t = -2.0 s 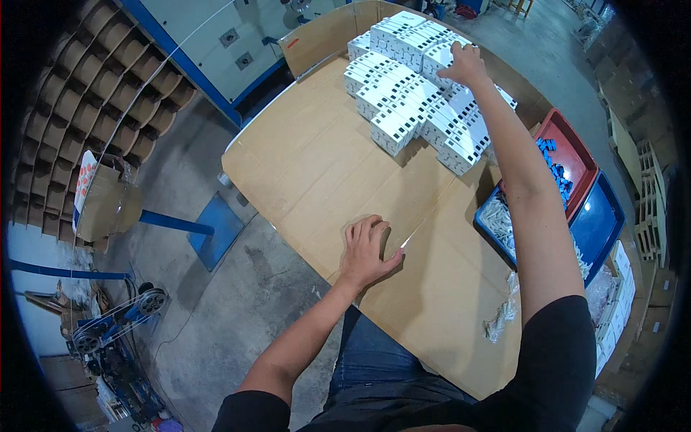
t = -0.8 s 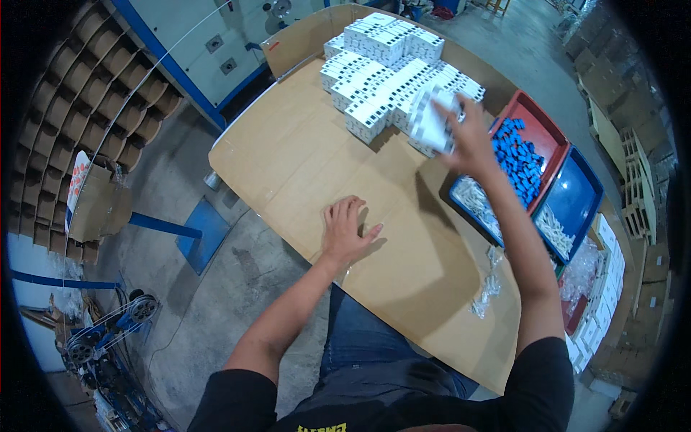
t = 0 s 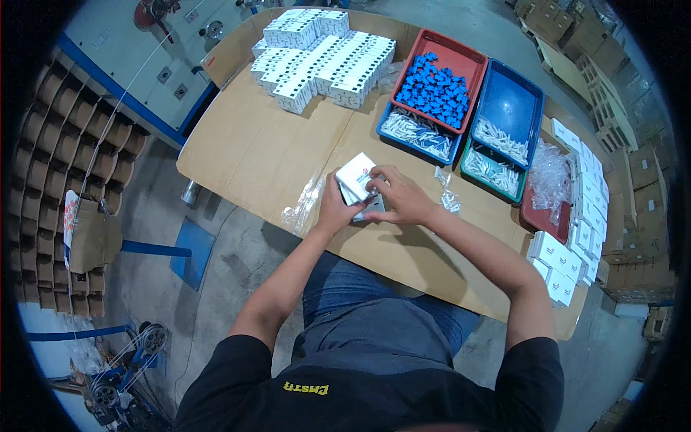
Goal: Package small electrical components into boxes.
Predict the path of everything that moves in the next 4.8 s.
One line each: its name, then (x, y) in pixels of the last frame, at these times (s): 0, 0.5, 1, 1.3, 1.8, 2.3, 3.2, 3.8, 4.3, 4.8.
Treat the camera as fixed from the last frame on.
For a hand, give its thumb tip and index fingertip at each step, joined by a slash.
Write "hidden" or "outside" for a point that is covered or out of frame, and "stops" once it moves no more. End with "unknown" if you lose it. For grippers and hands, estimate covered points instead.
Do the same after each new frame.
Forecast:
white plastic switch box: (356, 176) (392, 189) (413, 238) (418, 245) (422, 251) (423, 253) (419, 251) (410, 251) (421, 256) (440, 255)
small clear bag of screws: hidden hidden hidden hidden hidden hidden hidden hidden (438, 262) (469, 256)
left hand: (370, 204)/(344, 170) (367, 208)/(329, 174) (406, 216)/(422, 228) (415, 226)/(427, 236) (420, 235)/(433, 240) (415, 234)/(436, 236) (426, 260)/(433, 235) (411, 257)/(419, 231) (421, 239)/(433, 235) (443, 239)/(441, 226)
right hand: (372, 220)/(369, 187) (392, 213)/(395, 166) (402, 256)/(415, 222) (410, 259)/(425, 226) (419, 261)/(428, 234) (492, 243)/(479, 235) (428, 246)/(430, 243) (457, 161)/(465, 148) (429, 258)/(433, 254) (479, 247)/(479, 248)

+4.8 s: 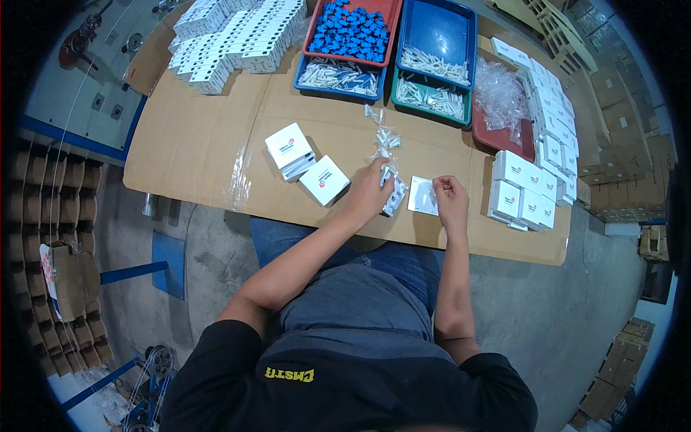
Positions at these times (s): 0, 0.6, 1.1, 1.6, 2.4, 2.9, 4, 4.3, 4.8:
white plastic switch box: (393, 197) (390, 182) stops
white plastic switch box: (324, 180) (327, 178) (323, 178) (355, 179) (370, 187) (356, 201) (360, 196) (360, 194) (351, 196)
right hand: (436, 181)/(436, 182) (326, 190)/(333, 165) (313, 200)/(317, 163) (347, 202)/(352, 157) (368, 181)/(364, 168) (344, 218)/(353, 181) (449, 175)/(445, 173) (372, 185)/(379, 181) (360, 189)/(360, 181)

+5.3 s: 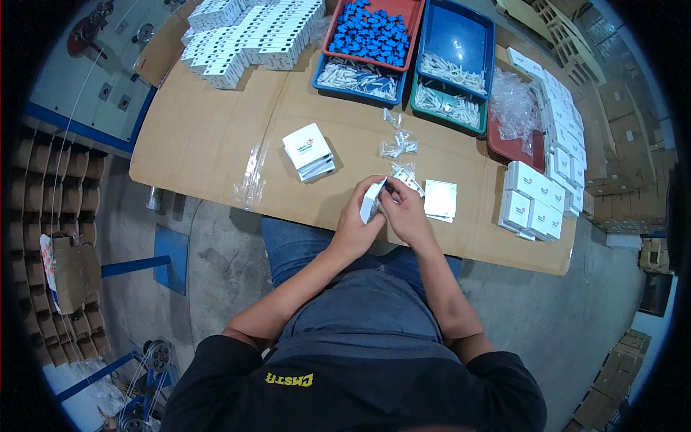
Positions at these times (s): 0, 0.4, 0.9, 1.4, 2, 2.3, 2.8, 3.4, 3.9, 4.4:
white plastic switch box: (371, 201) (368, 201) (363, 201) (368, 202) (300, 169) (335, 183) (346, 189) (357, 189) (361, 175) (361, 175)
white plastic switch box: (307, 147) (307, 147) (307, 147) (307, 147) (307, 147) (307, 147) (307, 147) (307, 147) (303, 144) (322, 191)
small blue plastic part: hidden hidden hidden hidden (413, 188) (389, 195) hidden hidden hidden hidden
small clear bag of screws: hidden hidden hidden hidden hidden (335, 178) (347, 187) (435, 173) (438, 166) (438, 166)
left hand: (376, 212)/(379, 180) (375, 212)/(380, 183) (373, 207)/(371, 182) (373, 209)/(374, 186) (364, 206)/(362, 177) (345, 194)/(339, 162) (345, 186)/(345, 166) (353, 179)/(343, 168) (341, 208)/(324, 187) (294, 171)/(328, 176)
right hand: (380, 192)/(376, 181) (377, 191)/(376, 182) (373, 192)/(370, 182) (376, 193)/(374, 183) (401, 188)/(396, 180) (388, 197)/(385, 186) (361, 182)/(362, 177) (434, 181)/(435, 177) (301, 149)/(317, 124) (323, 209)/(314, 167)

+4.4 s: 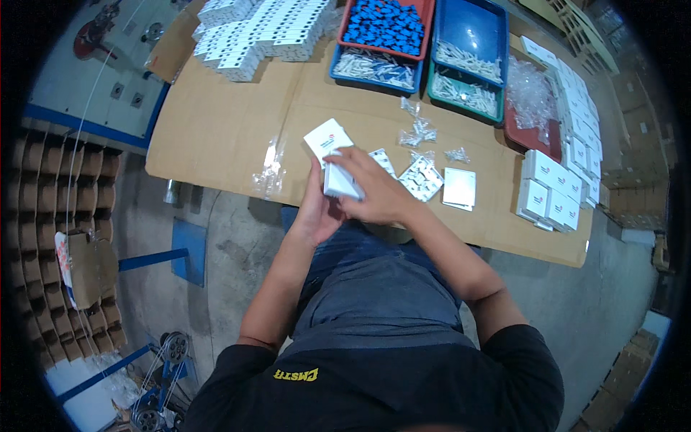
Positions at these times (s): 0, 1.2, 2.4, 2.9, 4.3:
white plastic switch box: (341, 179) (395, 197) (371, 195) (372, 190) hidden
small clear bag of screws: hidden (391, 191) (368, 190) (379, 192) hidden
left hand: (313, 161)/(346, 164) (376, 174)/(406, 174) (373, 201)/(374, 168) (370, 179)/(378, 166) (307, 182)/(322, 180)
right hand: (342, 197)/(332, 156) (446, 175)/(460, 153) (417, 185)/(412, 172) (384, 194)/(386, 187) (330, 166)/(329, 125)

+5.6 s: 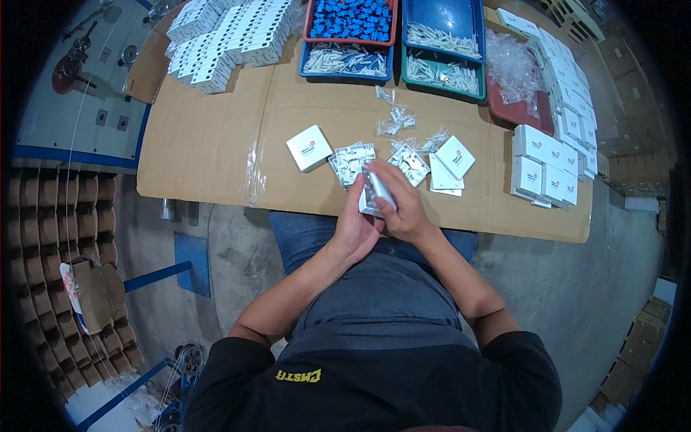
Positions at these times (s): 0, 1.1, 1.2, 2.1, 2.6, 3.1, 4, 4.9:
white plastic switch box: (374, 194) (364, 191) (363, 191) (333, 180) (324, 183) (340, 182) (396, 160) (391, 158)
white plastic switch box: (309, 148) (309, 148) (309, 148) (309, 148) (309, 148) (309, 148) (310, 147) (355, 169)
small blue plastic part: hidden (379, 174) (381, 170) (408, 150) (410, 150) (412, 150) hidden hidden
small clear bag of screws: hidden hidden hidden (353, 178) (405, 163) hidden hidden hidden
left hand: (355, 175)/(379, 170) (378, 201)/(377, 170) (368, 194)/(362, 163) (314, 166)/(337, 152) (315, 170)/(331, 155) (329, 173)/(338, 162) (326, 162)/(298, 132) (350, 178)/(339, 148)
right hand: (369, 204)/(370, 167) (372, 182)/(370, 177) (375, 178)/(373, 171) (358, 176)/(361, 175) (405, 156)/(409, 155) (413, 159)/(412, 144) (413, 153)/(414, 141) (364, 193)/(360, 142)

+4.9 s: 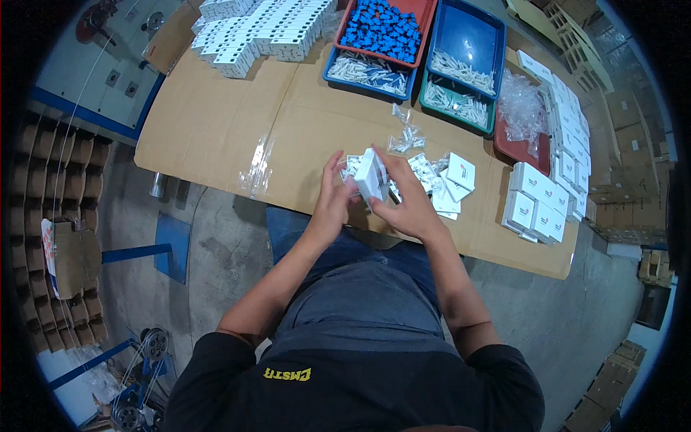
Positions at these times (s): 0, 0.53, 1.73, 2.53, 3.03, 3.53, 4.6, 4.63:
white plastic switch box: (370, 176) (375, 195) (382, 192) (369, 193) (317, 176) (331, 181) (325, 174) (328, 174)
small blue plastic part: hidden hidden (394, 177) (384, 177) (397, 201) hidden hidden hidden
small clear bag of screws: hidden hidden (377, 185) (340, 177) (318, 172) (332, 178) (445, 178) (444, 177)
left hand: (361, 184)/(354, 154) (359, 170)/(387, 177) (383, 201)/(391, 165) (378, 207)/(379, 171) (324, 184)/(316, 150) (338, 183)/(335, 156) (296, 160)/(322, 146) (298, 160)/(324, 147)
right hand: (371, 201)/(375, 152) (363, 211)/(370, 173) (441, 183)/(459, 169) (380, 184)/(380, 174) (405, 204)/(397, 193) (375, 146)/(373, 139) (451, 178)/(453, 178) (454, 177)/(456, 175)

